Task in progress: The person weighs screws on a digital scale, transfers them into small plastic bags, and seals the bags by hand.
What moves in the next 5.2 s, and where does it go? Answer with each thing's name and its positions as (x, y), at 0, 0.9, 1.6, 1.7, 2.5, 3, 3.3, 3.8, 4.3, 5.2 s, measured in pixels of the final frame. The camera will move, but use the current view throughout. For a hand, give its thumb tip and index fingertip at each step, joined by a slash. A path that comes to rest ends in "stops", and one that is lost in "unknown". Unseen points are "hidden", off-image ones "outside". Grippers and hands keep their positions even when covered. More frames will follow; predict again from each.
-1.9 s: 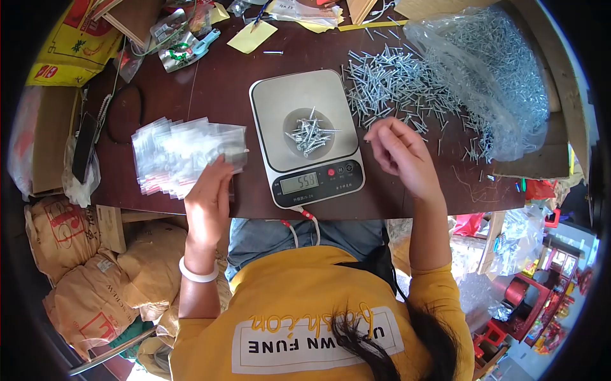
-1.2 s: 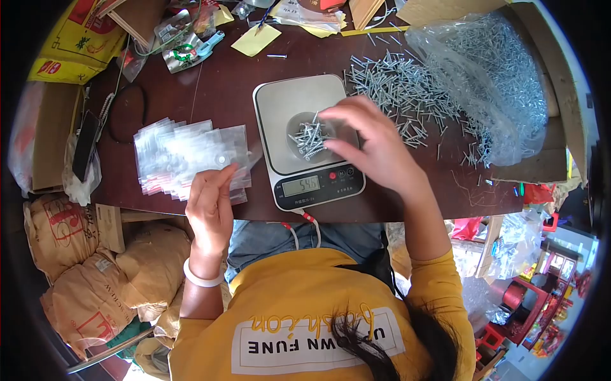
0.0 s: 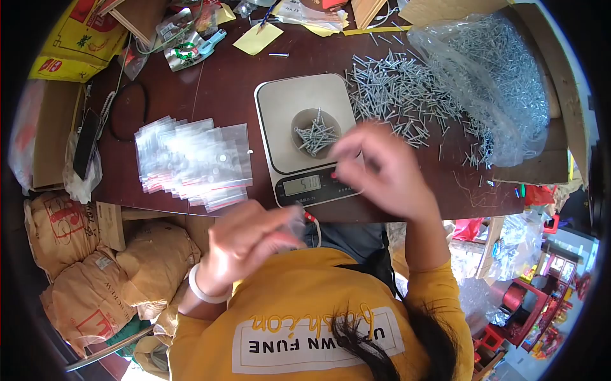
small translucent plastic cup: (315, 132) (317, 133) (334, 186) (343, 173) (318, 146) (318, 146) (318, 146) (318, 146) (321, 139) (326, 127)
small clear zip bag: (290, 227) (309, 227) (299, 202) (305, 193) (321, 209) (337, 213) hidden hidden hidden hidden
bunch of silver screws: (316, 134) (315, 133) (306, 182) (304, 191) (324, 205) (337, 215) hidden hidden hidden hidden
bunch of silver screws: hidden hidden hidden hidden hidden hidden hidden (386, 106) (412, 84) (324, 127)
left hand: (295, 241)/(292, 219) (308, 260)/(304, 254) (304, 213)/(320, 205) (300, 212)/(315, 203) (309, 217)/(312, 215) (317, 236)/(306, 233) (291, 213)/(283, 206) (291, 196)/(277, 167) (330, 164)/(314, 101) (252, 176)/(251, 145)
right hand: (337, 169)/(342, 157) (312, 161)/(324, 113) (356, 202)/(313, 185) (351, 184)/(331, 151) (314, 225)/(336, 214) (345, 232)/(368, 220) (402, 191)/(404, 183) (379, 110)/(383, 96) (408, 87)/(406, 74) (399, 121)/(400, 103)

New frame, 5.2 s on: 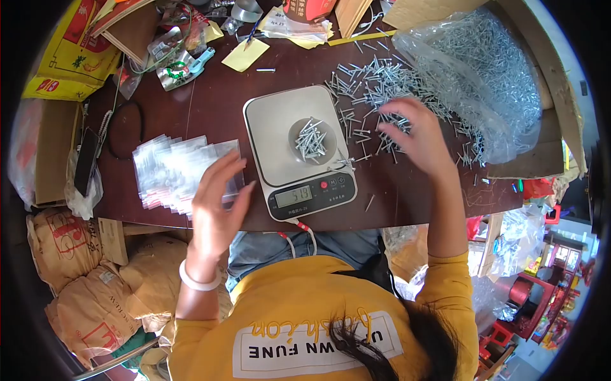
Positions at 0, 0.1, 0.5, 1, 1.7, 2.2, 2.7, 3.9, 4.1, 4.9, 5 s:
small translucent plastic cup: (312, 141) (312, 141) (312, 141) (312, 141) (312, 141) (312, 141) (312, 141) (312, 141) (312, 141) (309, 194) (310, 189)
small clear zip bag: (224, 157) (224, 157) (231, 168) (233, 169) (241, 231) (272, 228) (280, 233) (316, 245) (293, 215) (285, 210) (283, 210)
bunch of silver screws: (310, 140) (310, 140) (310, 140) (310, 140) (310, 140) (310, 140) (310, 140) (310, 140) (310, 140) (302, 170) (301, 174)
few silver screws: hidden (347, 162) (369, 186) (364, 194) (368, 174) hidden hidden hidden hidden hidden hidden
left hand: (244, 190)/(241, 161) (232, 202)/(233, 183) (226, 199)/(230, 190) (217, 194)/(224, 182) (236, 218)/(230, 222) (273, 233)/(263, 221) (277, 238)/(268, 225) (306, 265)/(290, 259) (293, 252)/(282, 250) (301, 210)/(318, 207) (296, 210)/(314, 207)
right hand: (385, 128)/(385, 111) (357, 164)/(363, 142) (370, 188)/(376, 181) (366, 196)/(370, 191) (367, 179)/(372, 170) (378, 183)/(378, 174) (375, 236)/(380, 227) (329, 226)/(327, 226) (334, 167)/(344, 116) (328, 204)/(292, 192) (326, 202)/(294, 187)

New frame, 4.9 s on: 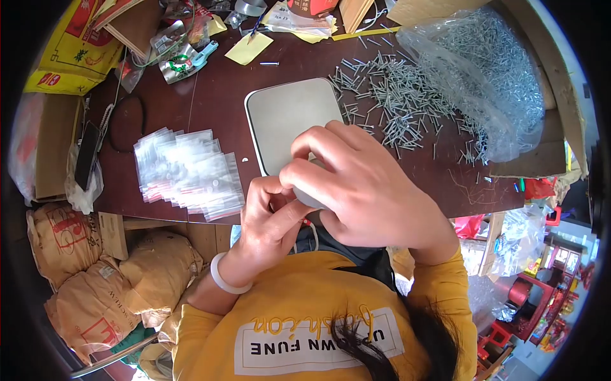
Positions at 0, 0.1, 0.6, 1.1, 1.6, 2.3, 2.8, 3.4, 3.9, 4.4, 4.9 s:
small translucent plastic cup: (313, 186) (314, 181) (316, 140) stops
small clear zip bag: (289, 201) (288, 201) (300, 186) (323, 214) (381, 237) hidden hidden hidden hidden hidden hidden
small clear zip bag: hidden hidden (225, 176) (225, 176) (225, 176) (225, 176) (225, 176) (225, 176) (231, 176) (233, 170) (235, 164)
bunch of silver screws: (305, 162) (304, 166) (299, 186) (323, 215) (381, 238) hidden hidden hidden hidden hidden hidden
bunch of silver screws: hidden hidden hidden hidden hidden (389, 91) (415, 89) (314, 141) stops
few silver screws: hidden hidden hidden hidden hidden hidden hidden hidden (404, 106) (350, 116) (363, 122)
left hand: (304, 203)/(321, 200) (299, 204)/(317, 201) (282, 196)/(285, 195) (315, 229)/(317, 224) (287, 225)/(287, 224) (260, 209)/(258, 200) (262, 208)/(263, 201) (249, 206)/(251, 199) (232, 206)/(235, 188) (234, 207)/(246, 188) (237, 191)/(243, 180)
right hand: (332, 197)/(296, 184) (330, 194)/(298, 179) (321, 186)/(321, 156) (319, 236)/(339, 227) (393, 230)/(406, 226) (390, 100)/(389, 79) (415, 84)/(410, 72) (358, 110)/(351, 94) (397, 107)/(398, 98) (358, 119)/(357, 111) (372, 126)/(369, 117)

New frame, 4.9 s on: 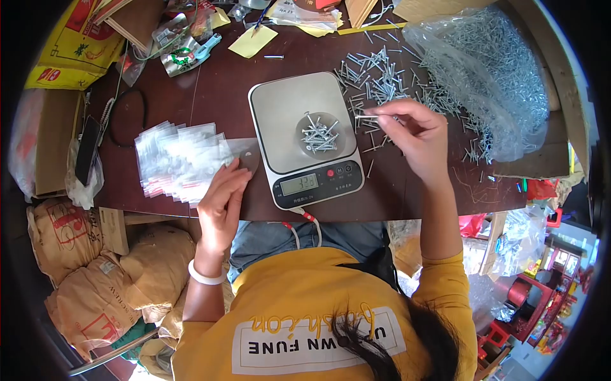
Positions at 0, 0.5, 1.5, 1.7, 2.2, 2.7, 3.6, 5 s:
small translucent plastic cup: (320, 135) (320, 135) (320, 135) (320, 135) (325, 138) (322, 178) (321, 137) (321, 137)
small clear zip bag: (239, 158) (220, 189) (324, 239) (258, 209) (285, 192) (296, 195) (313, 203) hidden
few silver screws: (370, 117) (382, 125) hidden hidden hidden hidden hidden hidden
left hand: (240, 186)/(247, 175) (179, 184)/(184, 173) (303, 244)/(289, 241) (243, 222)/(222, 231) (286, 210)/(286, 206) (305, 205)/(320, 196) (308, 215)/(309, 204) (272, 203)/(271, 197)
right hand: (379, 121)/(376, 112) (393, 128)/(393, 116) (324, 220)/(331, 215) (367, 143)/(364, 148) (319, 166)/(320, 117) (332, 195)/(303, 183) (315, 212)/(331, 208) (411, 104)/(411, 94)

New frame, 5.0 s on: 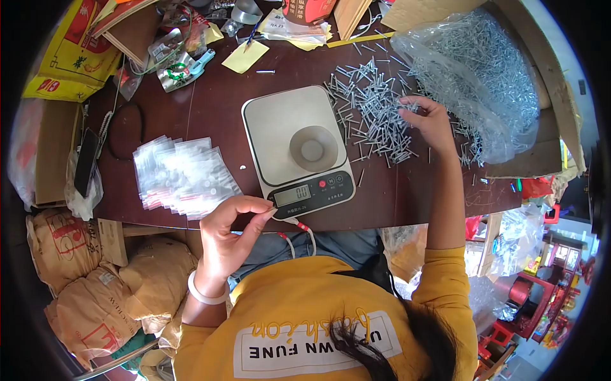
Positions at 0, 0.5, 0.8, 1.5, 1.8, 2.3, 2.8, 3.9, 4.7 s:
small clear zip bag: (220, 178) (220, 178) (220, 178) (231, 177) (236, 177) (237, 236) (261, 240) (288, 240) (280, 242)
bunch of silver screws: (409, 109) (364, 109) (314, 155) (308, 152) stops
few silver screws: hidden hidden hidden hidden (319, 142) (378, 118) (387, 118) hidden hidden
left hand: (266, 213)/(264, 208) (266, 213)/(265, 210) (258, 214)/(257, 209) (235, 201)/(237, 195) (230, 201)/(235, 190) (231, 224)/(224, 230) (267, 244)/(257, 237) (291, 247)/(290, 225) (274, 266)/(251, 263)
right hand: (399, 113)/(400, 103) (359, 122)/(351, 110) (315, 150)/(310, 143) (321, 160)/(323, 140) (317, 151)/(320, 141) (395, 101)/(383, 103) (386, 103)/(379, 105) (329, 144)/(339, 135) (332, 193)/(335, 189)

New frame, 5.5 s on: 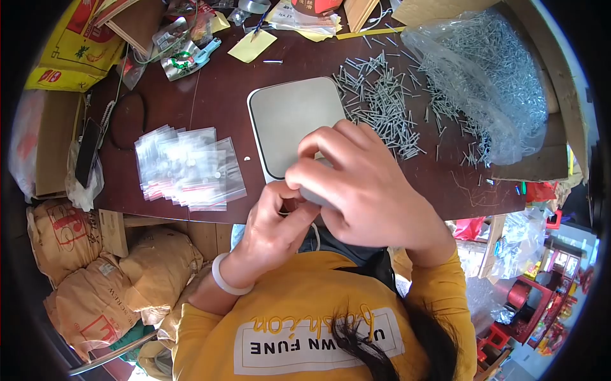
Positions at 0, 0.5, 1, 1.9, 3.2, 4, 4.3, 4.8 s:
small translucent plastic cup: (320, 186) (321, 137) stops
small clear zip bag: (296, 203) (297, 182) (301, 197) hidden hidden hidden hidden hidden
bunch of silver screws: (304, 169) (296, 185) (301, 198) hidden hidden hidden hidden hidden
bunch of silver screws: hidden hidden hidden hidden (373, 88) (322, 136) stops
few silver screws: hidden hidden hidden hidden hidden hidden (360, 139) (363, 125)
left hand: (309, 210)/(322, 200) (293, 199)/(296, 198) (304, 206)/(303, 199) (286, 216)/(278, 214) (320, 168)/(298, 109) (275, 177)/(237, 119) (231, 203)/(224, 176) (227, 189)/(231, 179)
right hand: (336, 194)/(307, 184) (320, 163)/(323, 110) (317, 203)/(325, 201) (405, 170)/(414, 151) (389, 62)/(372, 73) (352, 147)/(359, 132) (363, 144)/(370, 137) (364, 132)/(372, 124)

